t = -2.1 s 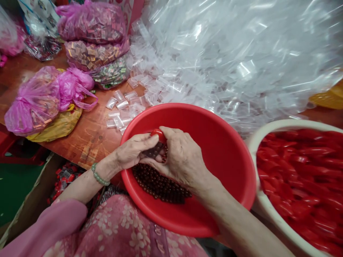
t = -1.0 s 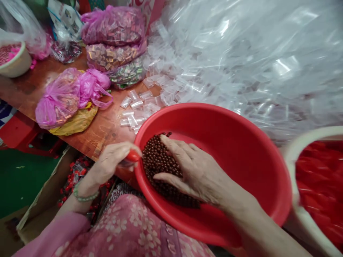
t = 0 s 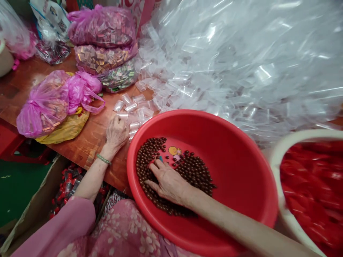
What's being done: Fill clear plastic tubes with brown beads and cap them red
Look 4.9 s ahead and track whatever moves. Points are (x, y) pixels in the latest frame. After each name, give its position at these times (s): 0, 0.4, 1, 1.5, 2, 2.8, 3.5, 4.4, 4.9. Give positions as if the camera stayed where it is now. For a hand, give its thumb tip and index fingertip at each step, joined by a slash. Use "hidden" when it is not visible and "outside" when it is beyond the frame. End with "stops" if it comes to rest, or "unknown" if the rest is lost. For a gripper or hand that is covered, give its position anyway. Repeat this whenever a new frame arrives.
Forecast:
clear plastic tube: hidden (122, 121) (177, 166) (173, 163) (176, 159) (184, 161) (175, 153) (171, 160) (173, 157)
handful of brown beads: hidden (168, 173) (211, 151) (211, 148) (220, 145) hidden hidden hidden hidden
left hand: (127, 124)/(125, 124) (130, 123)/(122, 129) (187, 176)/(190, 174) (182, 173)/(187, 164) (186, 171)/(191, 161) (206, 180)/(198, 167) (194, 170)/(190, 160) (188, 180)/(188, 167) (187, 177)/(184, 164)
right hand: (148, 179)/(148, 173) (154, 169)/(159, 177) (239, 113)/(201, 134) (244, 116)/(203, 139) (248, 125)/(203, 139) (219, 194)/(207, 136) (202, 184)/(238, 129) (177, 173)/(187, 168) (180, 171)/(182, 156)

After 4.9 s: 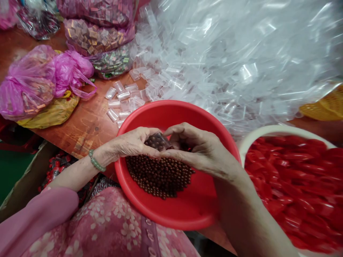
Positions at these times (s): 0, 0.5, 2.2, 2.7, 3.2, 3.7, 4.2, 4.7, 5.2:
clear plastic tube: (157, 141) (156, 142) (169, 147) (165, 143) (163, 139) (165, 143) (159, 143) (166, 150) (169, 154)
red plastic cap: hidden hidden hidden (190, 149) (189, 153) (191, 158) (180, 151) (182, 139) (176, 145)
left hand: (167, 159)/(166, 148) (161, 162)/(168, 149) (175, 162)/(181, 148) (183, 153)/(177, 141) (184, 149)/(178, 138) (192, 157)/(185, 144) (183, 153)/(176, 144) (195, 164)/(182, 159) (200, 174)/(171, 170)
right hand: (161, 154)/(164, 141) (159, 149)/(161, 139) (294, 173)/(323, 173) (195, 160)/(201, 162) (209, 160)/(218, 159) (198, 163)/(202, 155) (175, 160)/(174, 150) (182, 145)/(187, 133) (177, 152)/(178, 142)

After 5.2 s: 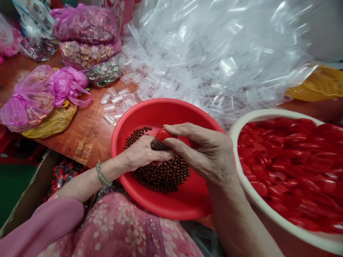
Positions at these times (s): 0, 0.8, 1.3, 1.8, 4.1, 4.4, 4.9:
red plastic cap: (162, 135) (169, 140) (167, 139) (163, 143) hidden hidden hidden
clear plastic tube: hidden hidden hidden hidden hidden (99, 120) (140, 137)
left hand: (186, 157)/(163, 160) (191, 163)/(165, 164) (181, 164)/(169, 158) (173, 163)/(164, 158) unknown
right hand: (165, 141)/(163, 131) (172, 142)/(173, 138) (169, 141)/(172, 138) (156, 158)/(160, 143) (150, 161)/(146, 156) (144, 156)/(138, 149) (139, 148)/(137, 136)

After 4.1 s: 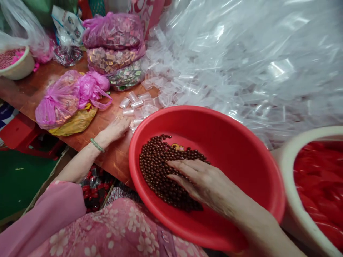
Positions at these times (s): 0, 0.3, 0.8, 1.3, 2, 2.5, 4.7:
clear plastic tube: hidden (119, 122) (164, 145) (172, 139) (155, 169) (184, 165) (195, 164)
right hand: (172, 172)/(167, 165) (167, 166)/(161, 158) (162, 157)/(161, 144) (177, 139)/(176, 138) (160, 177)/(150, 171) (188, 176)/(174, 167) (314, 190)/(330, 204)

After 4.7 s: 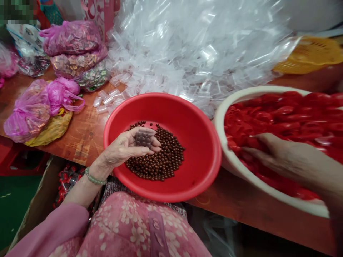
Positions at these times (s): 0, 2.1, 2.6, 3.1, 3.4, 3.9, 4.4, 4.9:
clear plastic tube: (144, 138) (126, 127) (127, 130) (129, 137) (139, 145) (140, 145) (140, 161) (146, 169)
red plastic cap: hidden hidden hidden (145, 139) (150, 136) (153, 139) (151, 151) (164, 159)
left hand: (151, 152)/(156, 135) (133, 127)/(135, 124) (136, 130)/(136, 126) (144, 141)/(139, 135) (153, 148)/(149, 145) (157, 152)/(150, 145) (160, 170)/(150, 160) (162, 179)/(155, 171)
right hand: (238, 140)/(250, 147) (131, 141)/(131, 141) (132, 154)/(128, 152) (145, 144)/(138, 137) (152, 132)/(143, 128) (157, 139)/(148, 130) (149, 153)/(144, 140) (162, 162)/(163, 153)

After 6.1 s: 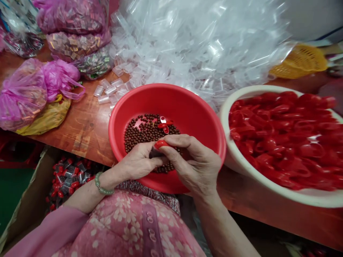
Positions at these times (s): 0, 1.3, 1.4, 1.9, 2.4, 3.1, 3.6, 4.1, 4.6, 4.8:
clear plastic tube: (156, 152) (98, 177) (94, 179) hidden hidden hidden hidden hidden hidden hidden
red plastic cap: (161, 145) (102, 172) (98, 174) hidden hidden hidden hidden hidden hidden hidden
small bunch of red caps: (164, 125) (164, 125) (164, 125) (159, 123) (164, 121) (164, 117) (165, 111) stops
clear plastic tube: hidden (98, 90) (98, 90) (98, 90) (100, 89) (156, 117) (140, 127) (134, 131) (138, 142) (147, 128)
right hand: (162, 148)/(164, 146) (146, 159)/(138, 138) (155, 137)/(150, 124) (162, 127)/(161, 127) (168, 122)/(170, 122) (155, 131)/(139, 125) (150, 111)/(148, 116) (136, 139)/(136, 143) (141, 153)/(132, 147) (148, 141)/(135, 134)

